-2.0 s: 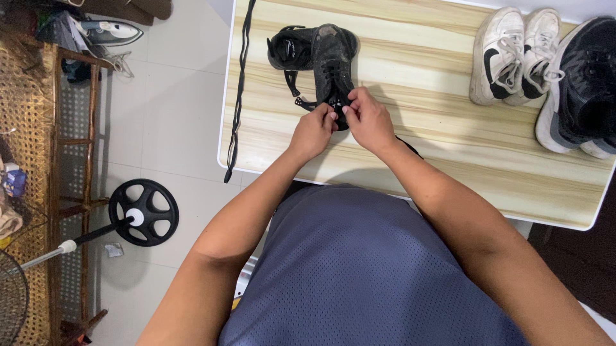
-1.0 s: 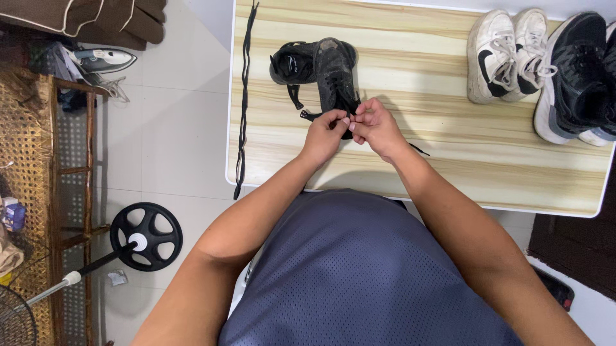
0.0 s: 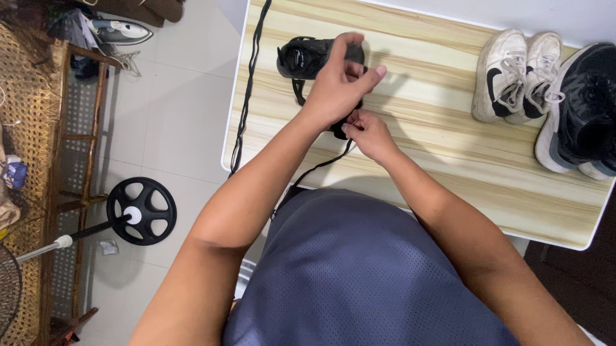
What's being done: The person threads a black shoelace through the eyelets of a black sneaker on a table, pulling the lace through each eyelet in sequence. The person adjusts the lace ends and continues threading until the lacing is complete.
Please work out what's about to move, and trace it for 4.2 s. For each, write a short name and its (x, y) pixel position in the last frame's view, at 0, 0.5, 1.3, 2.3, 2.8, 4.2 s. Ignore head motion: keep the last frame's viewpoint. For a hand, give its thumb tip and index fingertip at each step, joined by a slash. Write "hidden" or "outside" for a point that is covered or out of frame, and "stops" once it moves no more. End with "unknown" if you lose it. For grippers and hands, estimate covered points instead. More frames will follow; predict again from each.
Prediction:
black sneaker: (352, 85) (333, 82) (332, 83) (324, 82) (324, 82) (320, 72)
black shoelace: (345, 146) (353, 84) (343, 112) (344, 112) (341, 109) (315, 92)
left hand: (372, 77)/(354, 43) (451, 114)/(457, 40) (313, 105)/(308, 92) (295, 146)/(298, 151) (311, 127)/(312, 129) (312, 105)/(309, 99)
right hand: (345, 129)/(348, 125) (328, 134)/(329, 119) (342, 134)/(341, 122) (378, 94)/(383, 79) (367, 97)/(366, 76) (321, 91)/(317, 91)

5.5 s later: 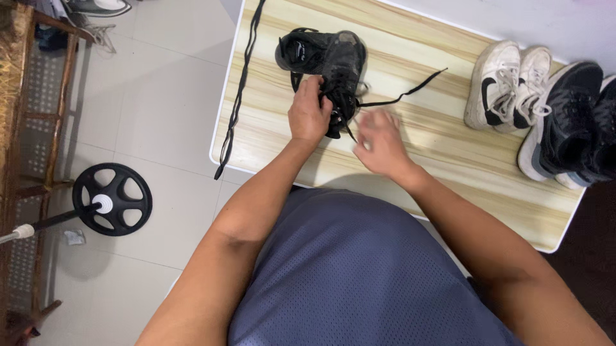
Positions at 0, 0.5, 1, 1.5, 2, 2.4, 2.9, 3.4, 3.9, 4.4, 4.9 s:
black shoelace: (352, 111) (359, 116) (356, 110) (357, 114) (354, 114) (353, 115) (357, 109) (369, 101) (376, 110) (372, 109) (370, 121)
left hand: (326, 99)/(323, 80) (325, 99)/(325, 82) (327, 100)/(323, 93) (330, 102)/(329, 93) (334, 106)/(330, 95) (330, 107)/(323, 100) (332, 111)/(324, 104) (366, 134)/(365, 116) (366, 134)/(366, 129) (354, 134)/(353, 136) (351, 149)/(349, 156)
right hand: (360, 148)/(368, 146) (417, 175)/(419, 170) (345, 126)/(354, 126) (356, 145)/(362, 148) (351, 147)/(355, 148) (358, 142)/(363, 144) (373, 123)/(372, 113) (386, 101)/(389, 99) (402, 68)/(409, 55) (405, 62)/(410, 53) (412, 67)/(411, 48)

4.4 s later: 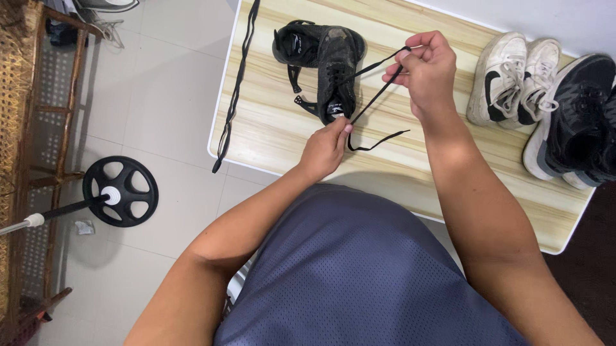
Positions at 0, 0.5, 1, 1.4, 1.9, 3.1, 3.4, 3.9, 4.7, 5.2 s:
black shoelace: (370, 102) (367, 115) (353, 116) (352, 105) (352, 106) (353, 105) (349, 106) (346, 109) (349, 107) (345, 110)
left hand: (350, 128)/(350, 130) (348, 143)/(346, 150) (357, 126)/(347, 123) (337, 99)/(335, 88) (338, 100)/(336, 92) (339, 100)/(338, 94) (338, 99)/(338, 93) (338, 101)/(338, 95) (340, 103)/(338, 99) (301, 178)/(307, 160)
right hand: (403, 53)/(409, 43) (411, 58)/(409, 37) (363, 124)/(359, 119) (357, 85)/(358, 82) (353, 84)/(354, 82) (347, 89)/(349, 87) (348, 87)/(348, 87) (352, 93)/(351, 87) (351, 113)/(363, 110) (362, 104)/(368, 114)

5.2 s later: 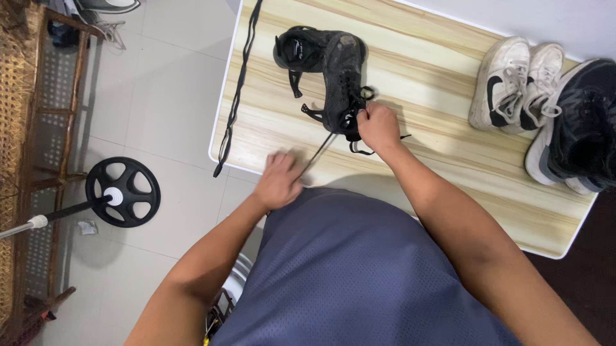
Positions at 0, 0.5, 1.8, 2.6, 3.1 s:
black shoelace: (344, 115) (327, 115) (347, 107) (343, 100) (335, 101)
left hand: (299, 182)/(304, 164) (260, 182)/(260, 177) (325, 109)/(323, 107) (339, 93)/(335, 105) (291, 134)/(298, 142)
right hand: (360, 110)/(366, 119) (347, 111)/(360, 117) (352, 99)/(360, 94) (352, 97)/(347, 101) (364, 65)/(363, 73)

